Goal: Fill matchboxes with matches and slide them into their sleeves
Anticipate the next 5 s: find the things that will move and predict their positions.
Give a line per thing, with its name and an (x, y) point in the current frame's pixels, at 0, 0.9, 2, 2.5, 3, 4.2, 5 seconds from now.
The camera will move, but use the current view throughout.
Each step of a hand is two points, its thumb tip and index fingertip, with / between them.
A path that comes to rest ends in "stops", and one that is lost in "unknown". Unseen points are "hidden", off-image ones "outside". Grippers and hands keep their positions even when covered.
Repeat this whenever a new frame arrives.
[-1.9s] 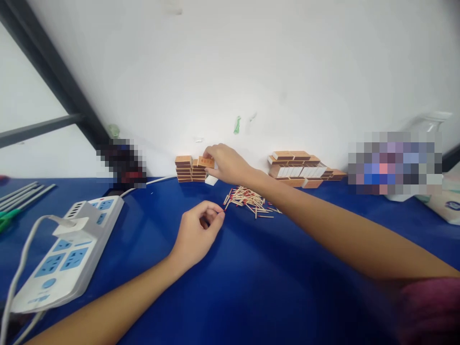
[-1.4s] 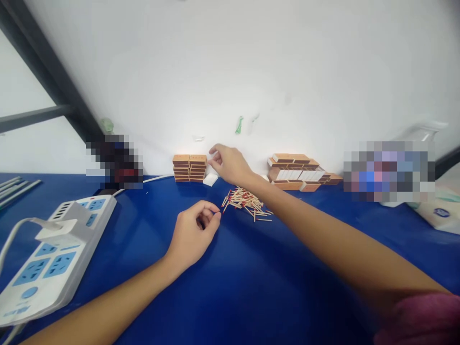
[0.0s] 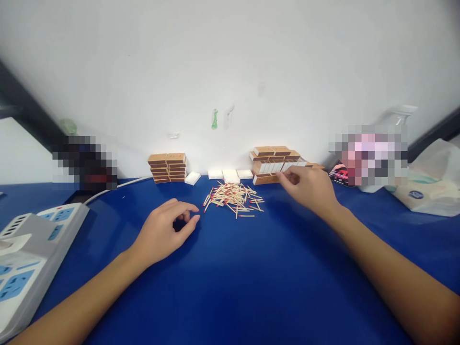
orange matchbox sleeve: (316, 166) (317, 167) (201, 218) (177, 204) (181, 207) stops
white matchbox tray: (231, 176) (231, 176) (231, 176) (231, 179) (217, 239) (219, 242) (221, 242)
left hand: (196, 217)/(199, 214) (199, 224)/(203, 220) (200, 224)/(202, 212) (179, 209)/(176, 202) (216, 250)/(215, 230) (217, 252)/(217, 239) (217, 252)/(218, 237)
right hand: (279, 175)/(288, 184) (313, 167)/(314, 171) (242, 194)/(244, 197) (240, 181)/(239, 185) (233, 240)/(232, 242) (229, 239)/(227, 241) (243, 218)/(246, 221)

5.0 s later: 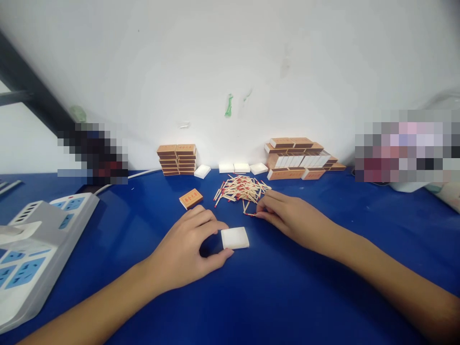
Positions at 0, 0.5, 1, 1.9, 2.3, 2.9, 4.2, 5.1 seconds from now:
red-tipped match: (252, 215) (243, 228) (235, 242) hidden hidden hidden hidden hidden
red-tipped match: hidden hidden hidden hidden hidden (271, 196) (239, 241) hidden
right hand: (259, 213)/(261, 217) (254, 223)/(256, 228) (242, 242)/(244, 244) (269, 206)/(279, 207) (264, 209)/(271, 215) (267, 197)/(275, 196) (249, 239)/(253, 243) (268, 189)/(272, 190)

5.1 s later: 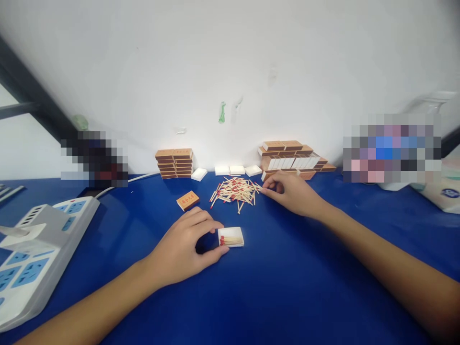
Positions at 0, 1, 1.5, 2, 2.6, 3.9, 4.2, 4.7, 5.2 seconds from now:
red-tipped match: (259, 187) (249, 209) (231, 236) hidden hidden hidden hidden hidden hidden
red-tipped match: hidden hidden hidden hidden hidden (263, 195) (267, 190) (229, 231) hidden
right hand: (262, 190)/(266, 191) (258, 215)/(262, 218) (245, 240)/(243, 243) (274, 195)/(277, 196) (273, 193)/(274, 197) (268, 195)/(272, 200) (275, 191)/(277, 197) (240, 231)/(241, 237) (260, 207)/(258, 208)

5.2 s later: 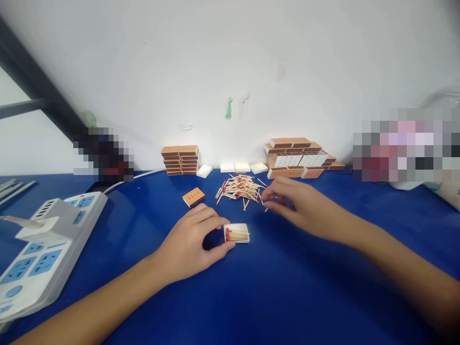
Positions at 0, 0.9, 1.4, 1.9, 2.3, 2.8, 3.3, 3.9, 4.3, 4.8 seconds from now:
red-tipped match: hidden hidden hidden (271, 194) (269, 194) (267, 194) (266, 194) (238, 234) stops
right hand: (266, 203)/(264, 205) (252, 221)/(233, 216) (242, 228)/(238, 228) (245, 229)/(247, 237) (265, 197)/(264, 199) (273, 193)/(276, 198) (272, 191)/(275, 196) (247, 228)/(248, 233) (246, 230)/(246, 234) (247, 235)/(250, 241)

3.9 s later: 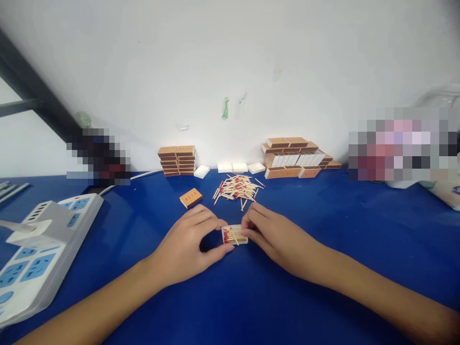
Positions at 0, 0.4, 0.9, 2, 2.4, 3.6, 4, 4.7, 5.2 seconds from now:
white matchbox tray: (234, 235) (235, 236) (236, 237) (239, 240) (238, 238) (240, 243) (242, 240) (236, 238) (239, 243)
red-tipped match: hidden hidden hidden (244, 205) (244, 205) (244, 204) (246, 203) (236, 235) hidden
left hand: (232, 245)/(231, 228) (233, 246)/(232, 229) (234, 247)/(230, 232) (235, 251)/(236, 233) (234, 248)/(234, 230) (236, 254)/(237, 235) (237, 252)/(238, 231) (234, 248)/(233, 230) (237, 253)/(237, 236)
right hand: (245, 229)/(245, 234) (244, 232)/(244, 235) (244, 236)/(247, 243) (252, 201)/(258, 204) (261, 204)/(266, 210) (246, 209)/(241, 206) (252, 207)/(256, 212) (245, 234)/(244, 240) (252, 201)/(250, 200)

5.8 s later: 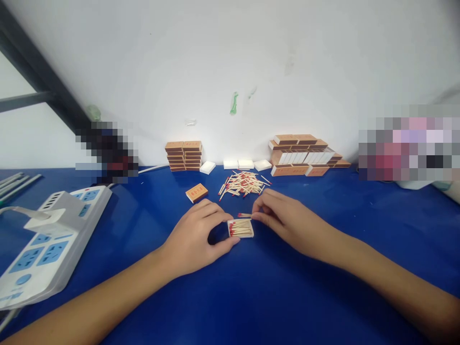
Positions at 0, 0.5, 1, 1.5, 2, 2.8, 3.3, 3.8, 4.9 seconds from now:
red-tipped match: hidden (265, 180) (265, 180) (265, 180) (264, 183) (242, 226) hidden hidden hidden
right hand: (254, 213)/(258, 218) (252, 218)/(255, 224) (264, 197)/(266, 199) (274, 183)/(269, 179) (266, 184)/(264, 182) (250, 219)/(252, 224) (270, 187)/(272, 187) (266, 196)/(271, 201) (261, 196)/(264, 198)

